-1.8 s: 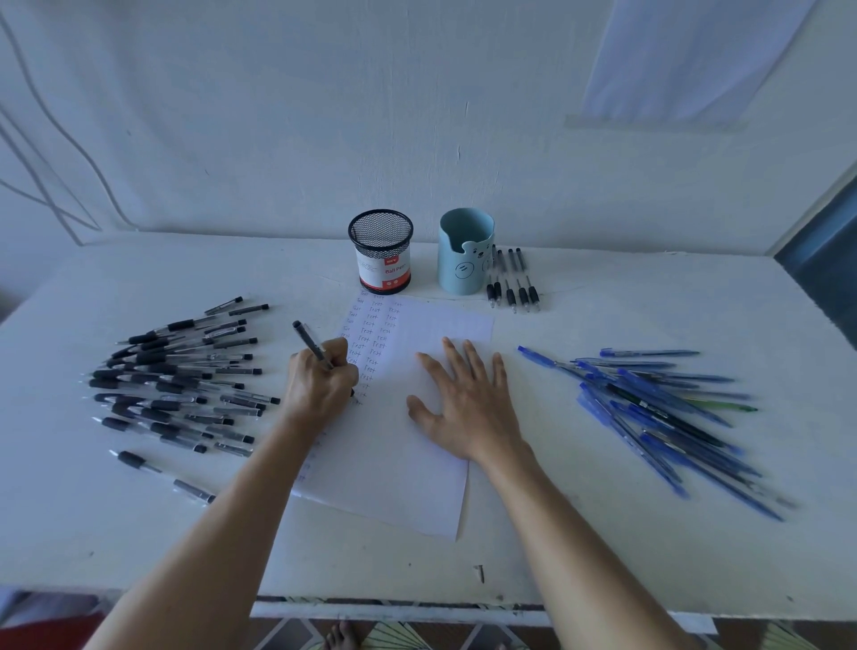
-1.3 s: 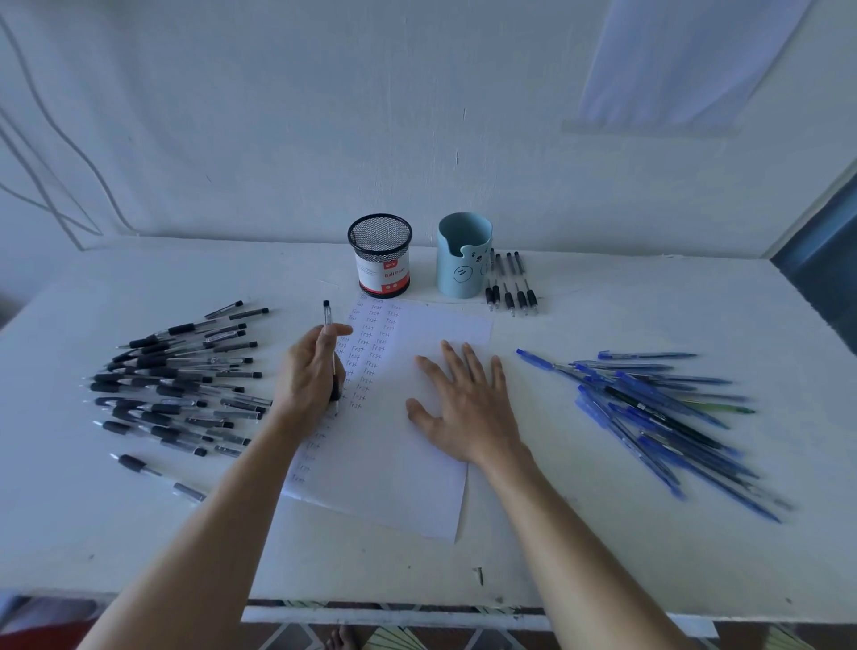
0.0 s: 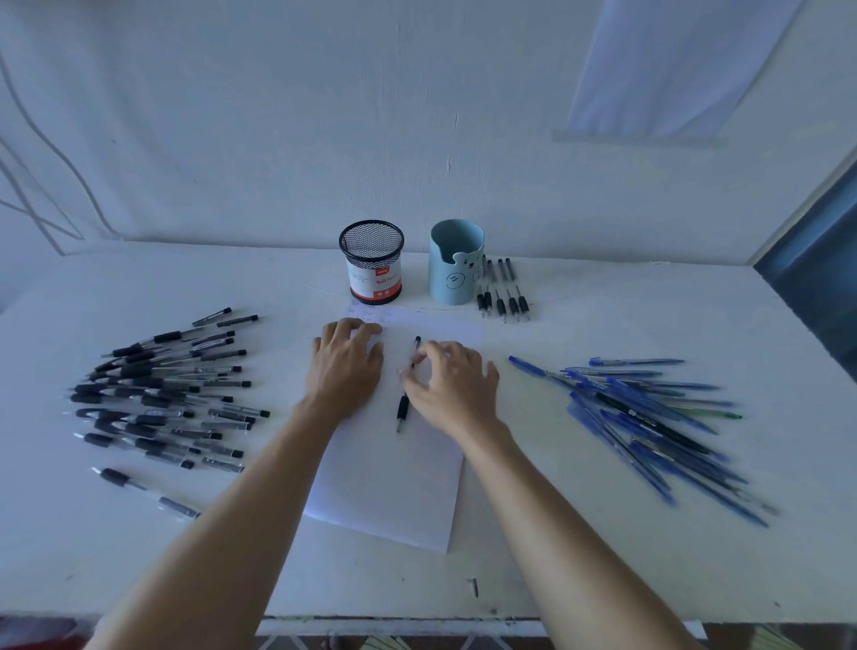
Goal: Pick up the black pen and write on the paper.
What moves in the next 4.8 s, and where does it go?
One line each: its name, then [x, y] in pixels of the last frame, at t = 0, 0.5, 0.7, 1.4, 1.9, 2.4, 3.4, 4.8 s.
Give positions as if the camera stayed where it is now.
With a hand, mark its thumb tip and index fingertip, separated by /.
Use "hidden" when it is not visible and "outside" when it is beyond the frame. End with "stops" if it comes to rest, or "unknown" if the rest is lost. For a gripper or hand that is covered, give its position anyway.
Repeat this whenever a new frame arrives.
black pen with clear barrel: [410, 382] [449, 346] [517, 298] [521, 282] stops
black pen with clear barrel: hidden hidden hidden hidden hidden hidden [274, 320] [293, 378]
left hand: [374, 344]/[375, 328] [375, 347]/[376, 331] [381, 347]/[375, 328] [383, 348]/[374, 333] [382, 348]/[373, 328] [313, 345]/[323, 329] [270, 317]/[273, 309] [331, 387]/[316, 393]
right hand: [405, 369]/[418, 365] [453, 352]/[458, 357] [516, 315]/[518, 315] [531, 282]/[526, 296] [468, 330]/[469, 322] [402, 404]/[410, 360] stops

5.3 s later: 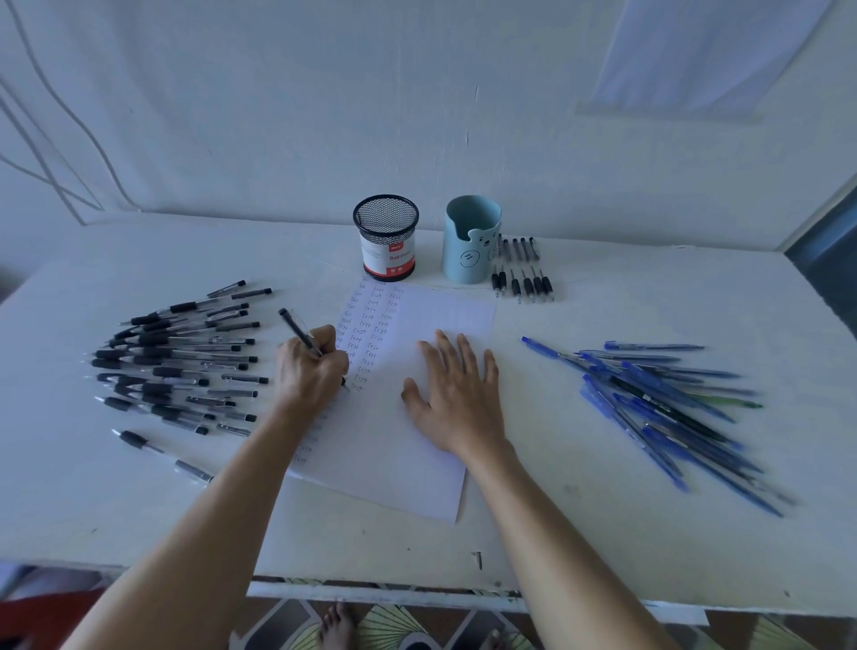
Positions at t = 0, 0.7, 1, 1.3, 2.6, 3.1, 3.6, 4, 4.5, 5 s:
black pen with clear barrel: [315, 350] [317, 349] [318, 349] [319, 348] [350, 348] [393, 362] [429, 358] [432, 359] [456, 360] [538, 292]
left hand: [334, 370]/[315, 364] [336, 371]/[321, 365] [338, 371]/[323, 365] [337, 371]/[322, 364] [359, 317]/[365, 336] [408, 348]/[393, 349] [406, 305]/[399, 304] [388, 318]/[380, 294] stops
right hand: [411, 379]/[425, 340] [414, 381]/[423, 340] [414, 380]/[423, 339] [411, 378]/[425, 339] [447, 363]/[451, 334] [463, 361]/[471, 326] [468, 358]/[466, 316] [448, 343]/[439, 334] [452, 352]/[465, 330] [526, 295]/[530, 283]

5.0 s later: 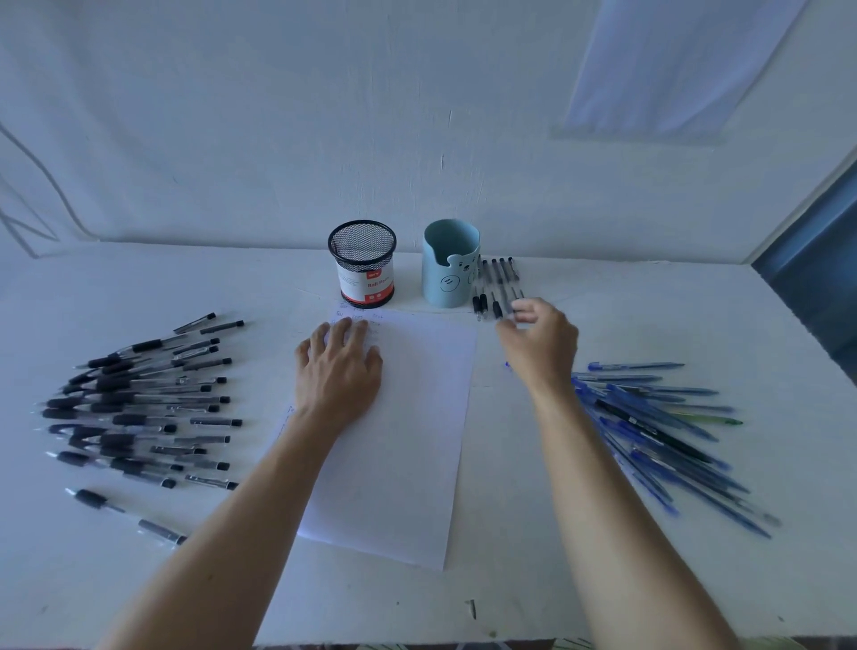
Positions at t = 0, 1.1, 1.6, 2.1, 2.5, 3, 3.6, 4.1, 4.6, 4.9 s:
black pen with clear barrel: [520, 318] [526, 285] stops
black pen with clear barrel: [185, 336] [185, 336] [185, 336] [185, 336] [192, 336] [288, 306] [321, 372] [330, 388] [335, 381] [314, 379]
white sheet of paper with writing: [379, 430] [379, 430] [379, 430] [379, 430] [379, 430] [379, 430] [383, 441] [396, 437] stops
left hand: [369, 349]/[360, 325] [370, 350]/[360, 328] [338, 341]/[345, 324] [255, 341]/[252, 305] [227, 350]/[246, 344] [281, 288]/[276, 280] [294, 306]/[335, 314] [339, 347]/[347, 320] [315, 339]/[363, 376] [297, 329]/[322, 373]
right hand: [508, 321]/[511, 308] [519, 284]/[525, 277] [417, 397]/[416, 373] [416, 402]/[418, 368] [415, 402]/[419, 372] [418, 402]/[420, 368] [425, 420]/[437, 387] [444, 419]/[458, 387] stops

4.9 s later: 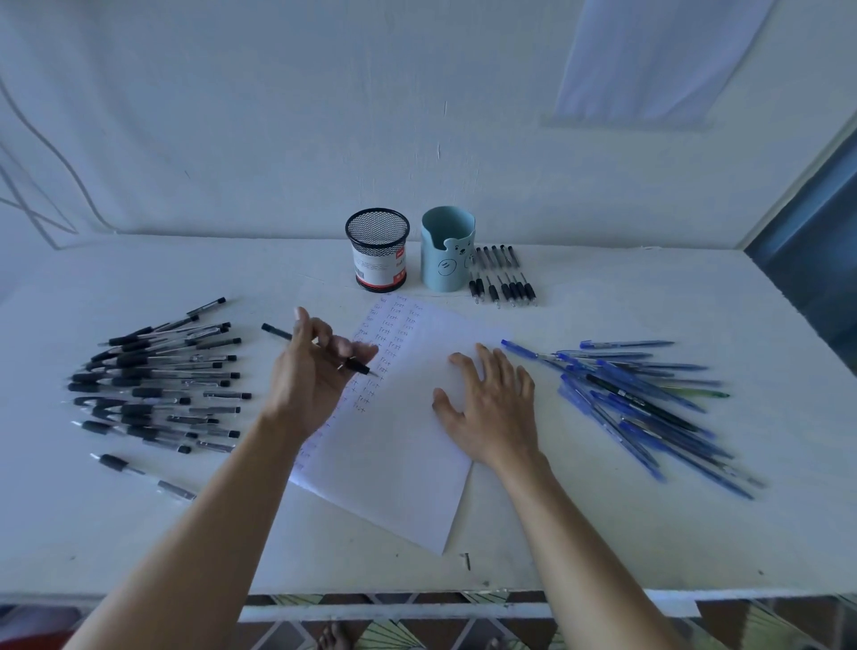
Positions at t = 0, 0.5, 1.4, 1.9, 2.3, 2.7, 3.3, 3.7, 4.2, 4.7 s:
black pen with clear barrel: [319, 351] [326, 349] [303, 370] [313, 367] [313, 368] [315, 370] [317, 370] [288, 357] [335, 365] [404, 376]
left hand: [303, 306]/[326, 346] [282, 312]/[305, 353] [337, 388]/[314, 388] [328, 394]/[312, 386] [331, 394]/[312, 388] [334, 393]/[317, 389] [336, 394]/[318, 389] [327, 358]/[322, 354] [340, 326]/[354, 349] [414, 363]/[404, 360]
right hand: [441, 392]/[455, 360] [436, 397]/[444, 357] [433, 398]/[447, 354] [434, 398]/[446, 354] [434, 399]/[447, 353] [434, 398]/[447, 353] [433, 398]/[447, 353] [433, 398]/[447, 353] [434, 399]/[447, 353] [462, 384]/[466, 344]

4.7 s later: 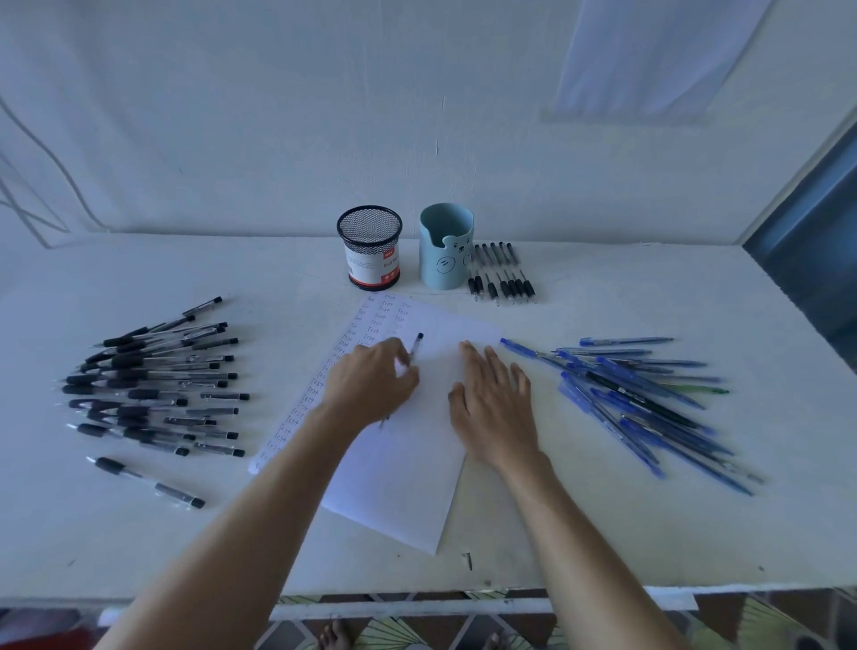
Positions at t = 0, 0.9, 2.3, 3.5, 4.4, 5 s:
black pen with clear barrel: [403, 375] [427, 379] [528, 266] stops
black pen with clear barrel: [182, 348] [182, 348] [182, 348] [187, 355] [276, 328] [297, 357]
left hand: [413, 362]/[404, 359] [380, 338]/[388, 319] [381, 340]/[387, 324] [220, 356]/[224, 341] [273, 286]/[305, 312] [278, 325]/[337, 341]
right hand: [462, 383]/[466, 342] [422, 364]/[435, 344] [525, 266]/[537, 253] [408, 389]/[411, 352] stops

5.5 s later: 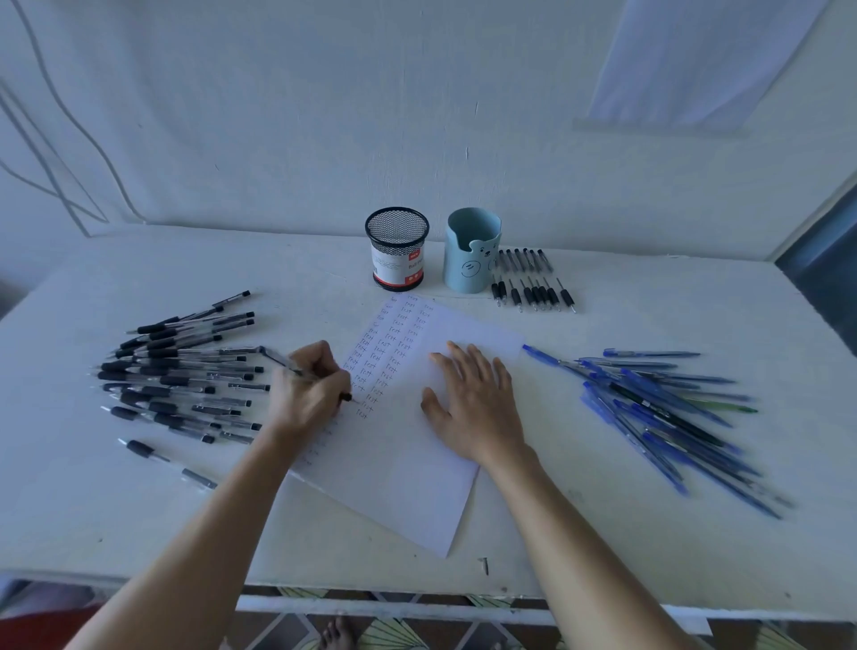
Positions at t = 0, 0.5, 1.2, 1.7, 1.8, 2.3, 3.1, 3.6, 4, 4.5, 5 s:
black pen with clear barrel: [307, 374] [317, 371] [320, 373] [324, 374] [322, 376] [327, 377] [365, 380] [435, 375] [445, 382] [530, 324] [579, 266]
left hand: [349, 383]/[334, 388] [339, 392]/[320, 387] [338, 394]/[324, 388] [342, 396]/[323, 389] [344, 395]/[326, 389] [345, 395]/[331, 392] [385, 354]/[379, 359] [442, 348]/[426, 344] [399, 337]/[395, 310] [401, 339]/[395, 311] [401, 339]/[393, 316]
right hand: [430, 391]/[436, 354] [430, 390]/[436, 357] [430, 390]/[436, 355] [430, 390]/[435, 354] [430, 390]/[435, 354] [431, 390]/[436, 354] [452, 381]/[450, 345] [481, 376]/[468, 341] [433, 380]/[433, 360] [527, 331]/[529, 312] [574, 279]/[577, 259]

